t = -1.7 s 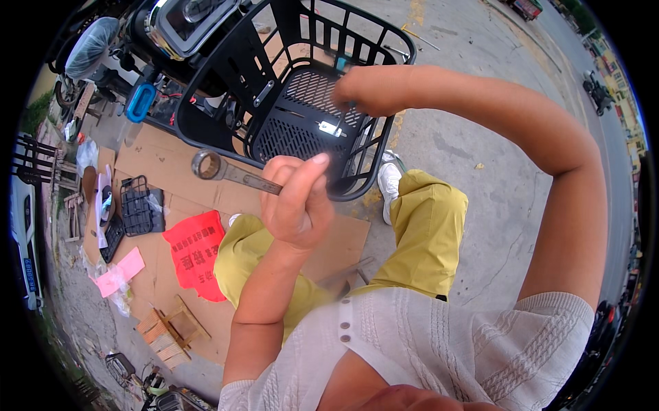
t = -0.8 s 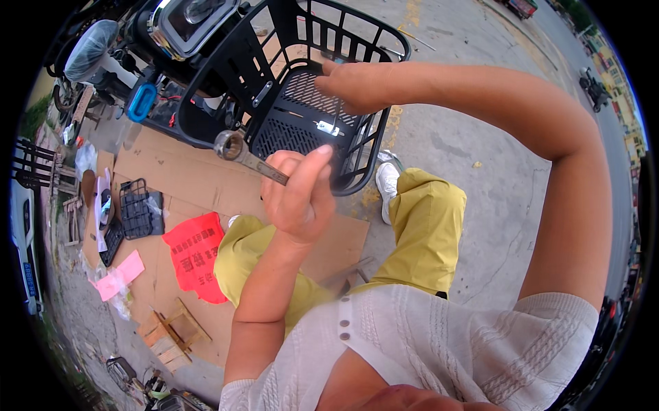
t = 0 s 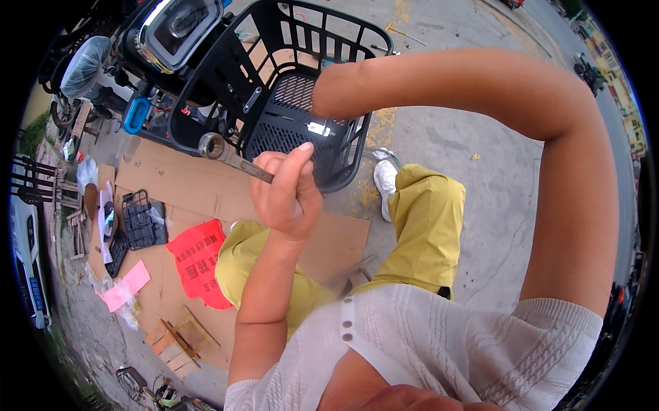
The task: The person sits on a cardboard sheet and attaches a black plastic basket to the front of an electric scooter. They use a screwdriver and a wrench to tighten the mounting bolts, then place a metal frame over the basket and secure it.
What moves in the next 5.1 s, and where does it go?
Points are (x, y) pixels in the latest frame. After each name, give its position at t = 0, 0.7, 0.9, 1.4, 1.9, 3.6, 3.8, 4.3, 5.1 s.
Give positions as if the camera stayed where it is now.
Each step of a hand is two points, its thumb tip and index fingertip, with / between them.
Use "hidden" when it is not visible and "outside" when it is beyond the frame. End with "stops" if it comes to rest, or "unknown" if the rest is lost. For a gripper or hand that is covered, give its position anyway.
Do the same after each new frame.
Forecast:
silver ring wrench: (239, 161) (286, 148) (304, 145) (315, 134) (316, 134) (342, 116) (342, 118) (342, 113) (341, 119)
left hand: (311, 155)/(306, 143) (322, 153)/(319, 142) (326, 153)/(321, 147) (330, 150)/(324, 145) (328, 151)/(323, 145) (345, 143)/(339, 163) (345, 145)/(338, 167) (348, 147)/(340, 160) (347, 146)/(342, 161)
right hand: (341, 115)/(334, 109) (350, 108)/(349, 101) (345, 120)/(348, 114) (349, 117)/(349, 112) (347, 116)/(346, 114) (357, 100)/(358, 99) (359, 102)/(359, 100) (356, 99)/(350, 97) (346, 106)/(346, 109)

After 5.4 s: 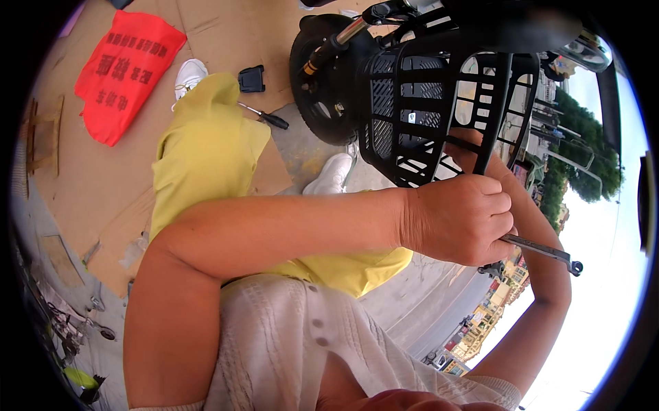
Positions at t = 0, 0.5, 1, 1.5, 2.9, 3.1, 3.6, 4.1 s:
right hand: (441, 142)/(434, 135) (445, 149)/(434, 139) (448, 154)/(436, 140) (445, 151)/(432, 137) (444, 138)/(436, 134) (444, 140)/(434, 137) (441, 144)/(442, 152) (438, 140)/(433, 137)

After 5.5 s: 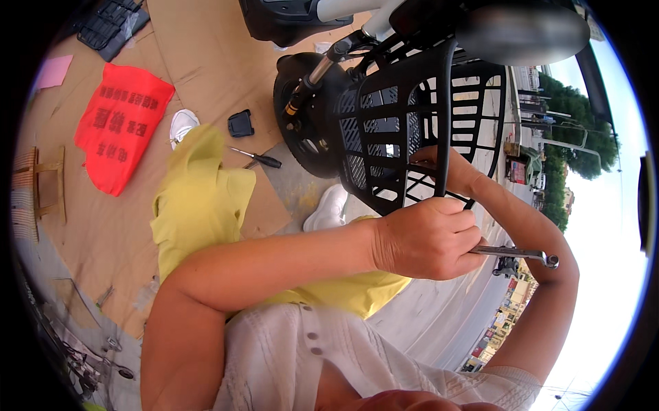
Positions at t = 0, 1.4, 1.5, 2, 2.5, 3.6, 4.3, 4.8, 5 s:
silver ring wrench: (509, 253) (516, 254) (515, 251) (515, 250) (515, 249) (516, 247) (519, 248) (517, 245) (514, 238)
right hand: (421, 166)/(411, 163) (427, 169)/(416, 170) (420, 165)/(412, 166) (427, 164)/(424, 160) (427, 169)/(424, 164) (428, 154)/(423, 158) (434, 165)/(423, 150) (424, 155)/(421, 155) (425, 162)/(426, 158)

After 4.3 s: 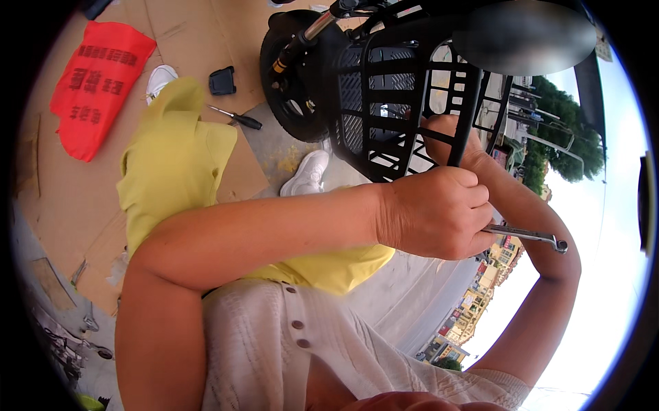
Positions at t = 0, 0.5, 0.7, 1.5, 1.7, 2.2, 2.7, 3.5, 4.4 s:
silver ring wrench: (521, 233) (518, 230) (516, 223) (516, 243) (508, 236) hidden outside hidden (218, 14)
teal-handled screwdriver: hidden hidden hidden hidden hidden (487, 180) (425, 143) (415, 142) (414, 130)
left hand: (477, 231)/(469, 226) (475, 223)/(471, 226) (475, 217)/(473, 221) (476, 234)/(462, 235) (476, 218)/(461, 230) outside outside outside (208, 8)/(229, 25)
right hand: (429, 137)/(419, 120) (419, 126)/(415, 126) (420, 133)/(421, 129) (420, 131)/(419, 133) (425, 120)/(419, 121) (490, 181)/(485, 168) (426, 145)/(420, 139) (421, 131)/(417, 132) (420, 121)/(415, 120)

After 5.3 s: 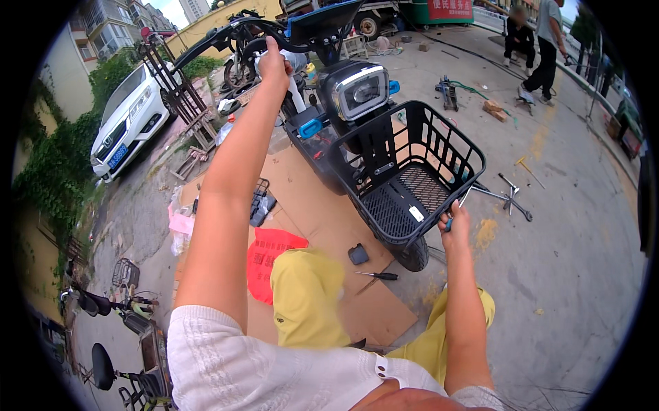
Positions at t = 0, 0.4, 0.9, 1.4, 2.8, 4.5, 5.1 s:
silver ring wrench: hidden hidden hidden hidden (365, 290) (246, 237) (254, 225)
teal-handled screwdriver: (457, 209) (458, 210) (459, 210) (461, 211) outside hidden hidden
left hand: (268, 37)/(283, 50) (283, 31)/(278, 43) (281, 32)/(277, 43) (272, 34)/(269, 50) (366, 288)/(374, 304) (248, 236)/(252, 234) (248, 220)/(248, 218)
right hand: (456, 199)/(452, 203) (455, 201)/(452, 204) (454, 200)/(451, 204) (459, 202)/(455, 206) outside (353, 265)/(355, 264) (356, 268)/(357, 269)

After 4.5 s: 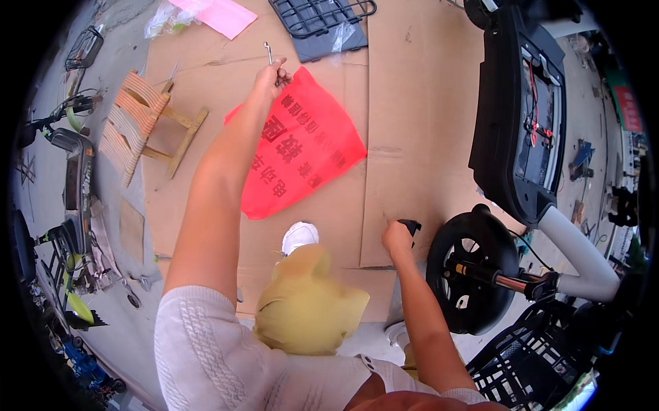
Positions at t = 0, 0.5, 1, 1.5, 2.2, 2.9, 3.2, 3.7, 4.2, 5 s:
silver ring wrench: (272, 60) (299, 44) (278, 12) (220, 115) (82, 331) hidden hidden hidden (585, 384) (591, 364)
black metal grid frame (basket lid): (319, 13) (324, 11) (322, 2) (302, 71) outside outside outside (495, 408) (533, 390) (531, 394)
left hand: (277, 61)/(285, 61) (295, 32)/(297, 28) (291, 14)/(290, 7) (230, 112)/(229, 109) (104, 320)/(97, 332) unknown
right hand: (388, 230)/(389, 224) (387, 235)/(386, 232) (386, 235)/(384, 231) (380, 222)/(380, 222) (367, 300)/(367, 292) outside outside outside (533, 400)/(537, 385) (535, 400)/(541, 386)

